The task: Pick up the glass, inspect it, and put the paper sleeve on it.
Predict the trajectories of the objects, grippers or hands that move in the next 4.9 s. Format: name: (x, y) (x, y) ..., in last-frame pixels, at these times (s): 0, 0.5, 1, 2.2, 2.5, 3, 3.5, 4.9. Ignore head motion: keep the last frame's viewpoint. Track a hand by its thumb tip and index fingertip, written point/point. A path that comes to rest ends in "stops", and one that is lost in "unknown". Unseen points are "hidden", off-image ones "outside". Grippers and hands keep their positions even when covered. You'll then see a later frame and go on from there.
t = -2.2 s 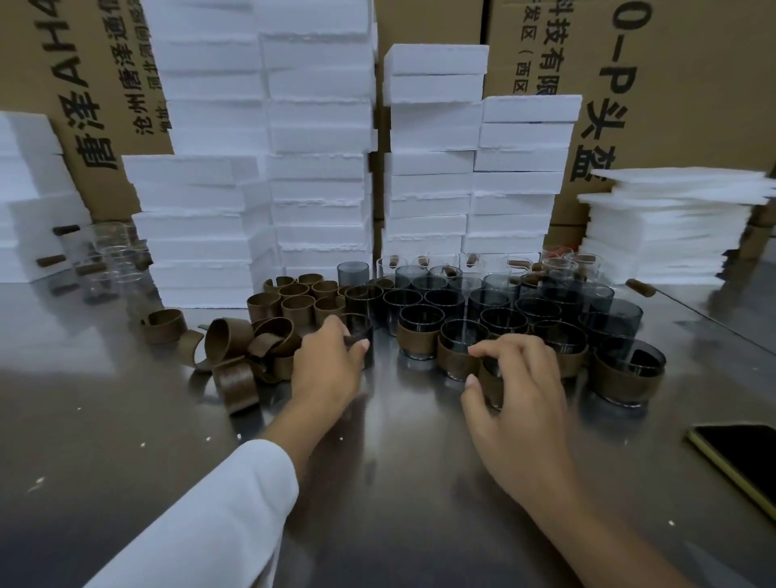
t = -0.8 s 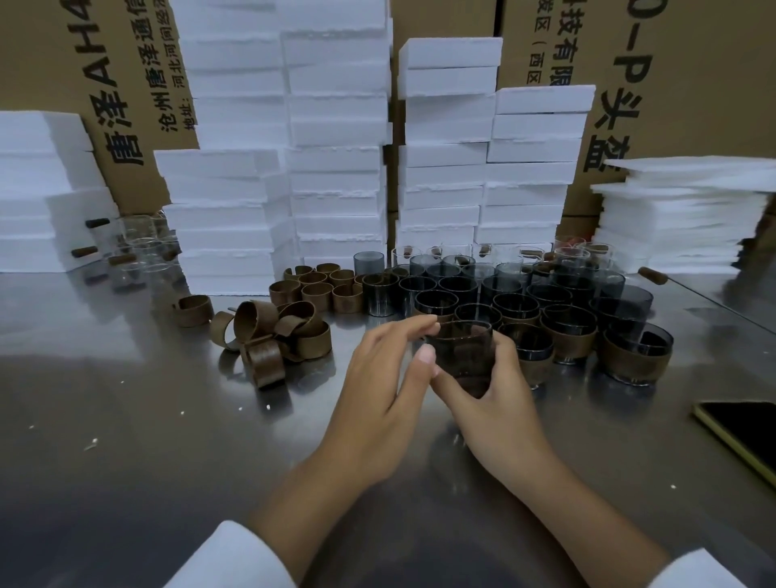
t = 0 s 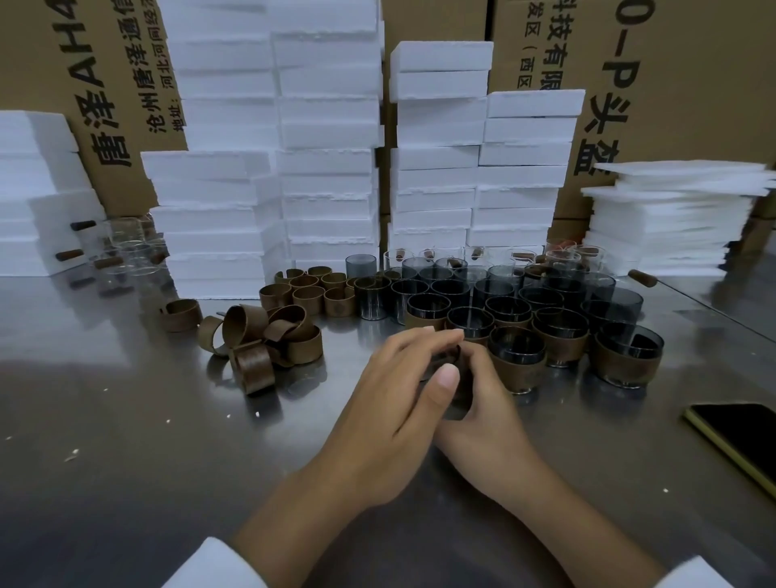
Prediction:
smoky gray glass cup: (446, 378) (465, 368) (452, 371) (455, 363) (439, 362) (394, 353) (434, 356) (434, 355)
left hand: (447, 357)/(462, 326) (440, 357)/(459, 339) (429, 356)/(439, 310) (454, 373)/(438, 316) (449, 382)/(444, 339) (419, 360)/(395, 322) (465, 380)/(454, 330) (455, 391)/(440, 328)
right hand: (406, 410)/(424, 342) (422, 379)/(446, 340) (412, 389)/(431, 342) (420, 380)/(442, 334) (403, 387)/(427, 334) (421, 398)/(431, 339) (461, 346)/(435, 347) (461, 346)/(436, 356)

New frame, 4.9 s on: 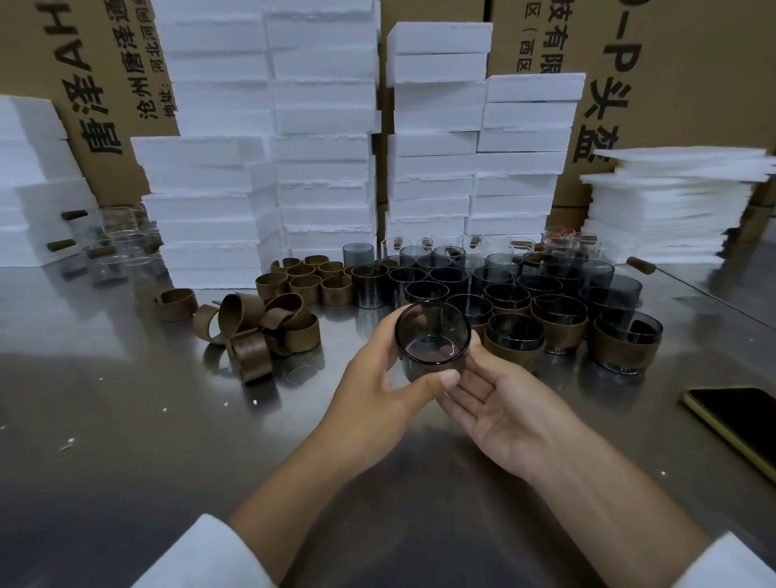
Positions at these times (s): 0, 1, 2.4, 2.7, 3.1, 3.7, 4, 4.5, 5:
smoky gray glass cup: (433, 341) (431, 335) (427, 347) (432, 341) (432, 332) (439, 348) (435, 342) (436, 333) (435, 356)
left hand: (454, 376)/(439, 313) (452, 362)/(438, 313) (427, 328)/(442, 338) (418, 325)/(434, 330) (408, 311)/(446, 314) (434, 343)/(431, 333) (418, 334)/(438, 334) (410, 324)/(441, 322) (446, 347)/(430, 336)
right hand: (460, 332)/(435, 343) (466, 317)/(390, 347) (435, 334)/(415, 335) (444, 332)/(433, 325) (453, 319)/(423, 318) (439, 342)/(416, 336) (451, 328)/(417, 329) (461, 313)/(414, 320) (439, 343)/(421, 332)

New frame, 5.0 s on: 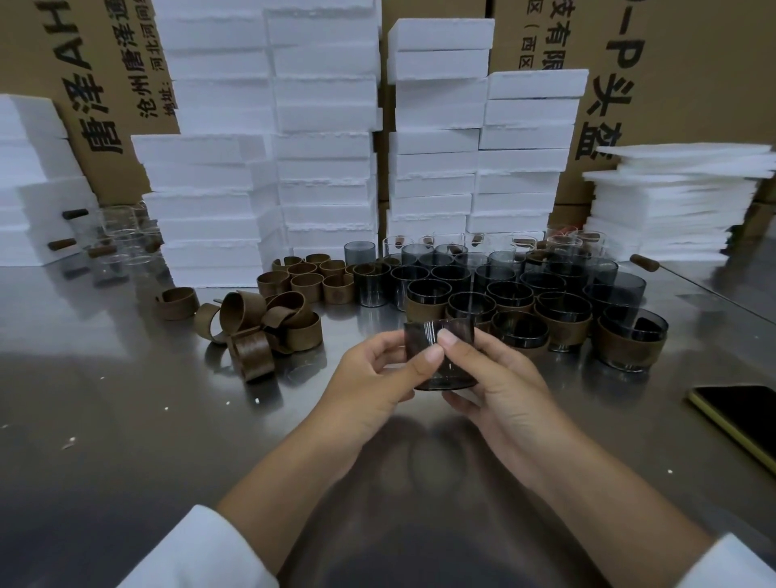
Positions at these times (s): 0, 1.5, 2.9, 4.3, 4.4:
smoky gray glass cup: (439, 354) (433, 335) (448, 327) (445, 360) (447, 361)
brown paper sleeve: (251, 354) (251, 354) (247, 341) (442, 313) (445, 314)
left hand: (449, 345)/(433, 334) (416, 329)/(423, 303) (265, 339)/(266, 355) (445, 354)/(458, 331) (449, 359)/(460, 329)
right hand: (443, 341)/(425, 329) (464, 323)/(436, 319) (460, 329)/(432, 336) (472, 317)/(421, 332) (478, 314)/(431, 322)

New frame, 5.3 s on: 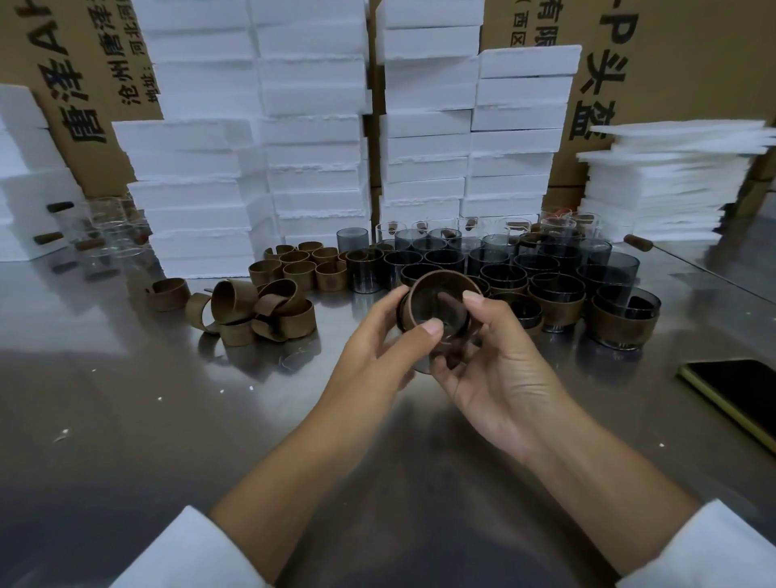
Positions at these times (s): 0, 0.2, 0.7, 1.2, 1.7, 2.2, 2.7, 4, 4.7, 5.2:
smoky gray glass cup: (436, 327) (438, 325) (437, 331) (431, 326) (425, 323) (428, 319) (428, 313) (438, 343) (489, 330) (505, 327)
brown paper sleeve: (441, 306) (443, 307) (441, 310) (431, 314) (423, 316) (427, 319) (423, 314) (441, 359) (485, 341) (508, 341)
smoky gray glass cup: (487, 261) (487, 261) (487, 261) (487, 261) (487, 261) (487, 261) (487, 261) (487, 261) (487, 261) (471, 248)
left hand: (443, 334)/(428, 275) (430, 332)/(430, 283) (408, 313)/(423, 296) (415, 316)/(434, 307) (404, 324)/(429, 320) (397, 332)/(422, 303) (400, 326)/(409, 291) (393, 330)/(400, 305) (394, 327)/(399, 305) (389, 321)/(396, 309)
right hand: (464, 301)/(431, 297) (463, 299)/(431, 298) (463, 303)/(431, 307) (443, 298)/(420, 303) (462, 296)/(421, 302) (466, 297)/(428, 292) (451, 296)/(427, 293) (414, 365)/(436, 299) (470, 330)/(505, 278) (467, 241)/(457, 242)

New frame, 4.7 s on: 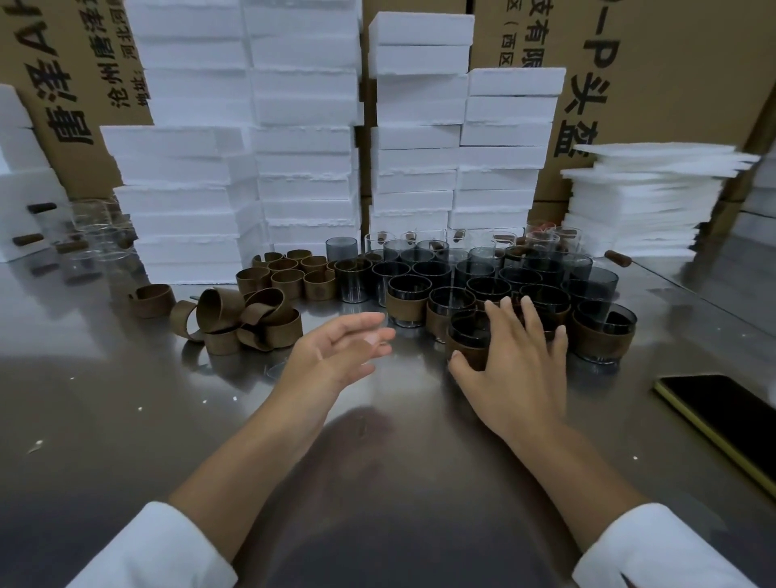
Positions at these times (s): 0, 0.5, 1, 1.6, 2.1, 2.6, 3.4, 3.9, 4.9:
smoky gray glass cup: (473, 342) (488, 339) stops
brown paper sleeve: (469, 353) (493, 353) stops
smoky gray glass cup: (474, 274) (456, 261) (449, 269) (368, 322) (408, 351) (429, 344) (432, 346) (431, 340) (434, 346)
left hand: (380, 339)/(385, 318) (375, 333)/(382, 321) (369, 336)/(378, 329) (401, 350)/(375, 302) (418, 370)/(397, 324) (390, 328)/(370, 275) (428, 364)/(427, 308) (396, 330)/(409, 294) (413, 343)/(449, 326)
right hand: (455, 342)/(489, 292) (454, 254)/(444, 255) (437, 270)/(440, 265) (384, 333)/(377, 322) (383, 390)/(405, 313) (397, 363)/(432, 305) (400, 365)/(434, 313) (396, 363)/(428, 301) (394, 368)/(430, 305)

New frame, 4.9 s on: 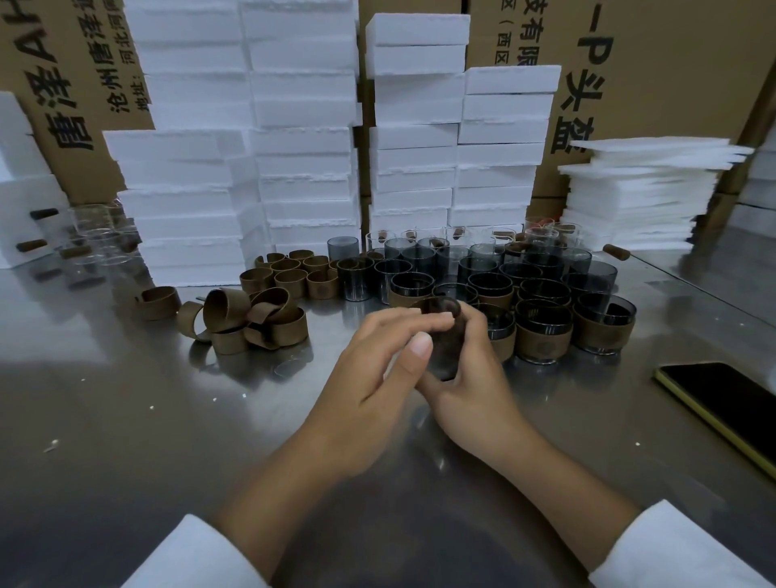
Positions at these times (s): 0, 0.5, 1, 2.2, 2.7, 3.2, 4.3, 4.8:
smoky gray glass cup: (440, 338) (431, 339) (415, 358) (410, 340) (420, 341) (416, 332) (423, 334) (414, 337)
left hand: (420, 336)/(454, 319) (386, 317)/(411, 298) (395, 317)/(429, 301) (422, 352)/(415, 315) (438, 363)/(437, 307) (433, 357)/(423, 303) (436, 359)/(427, 305) (429, 361)/(420, 305)
right hand: (400, 362)/(434, 300) (399, 363)/(433, 300) (375, 386)/(402, 313) (407, 385)/(410, 309) (442, 327)/(423, 331) (450, 311)/(388, 334) (448, 315)/(407, 316) (444, 318)/(405, 354)

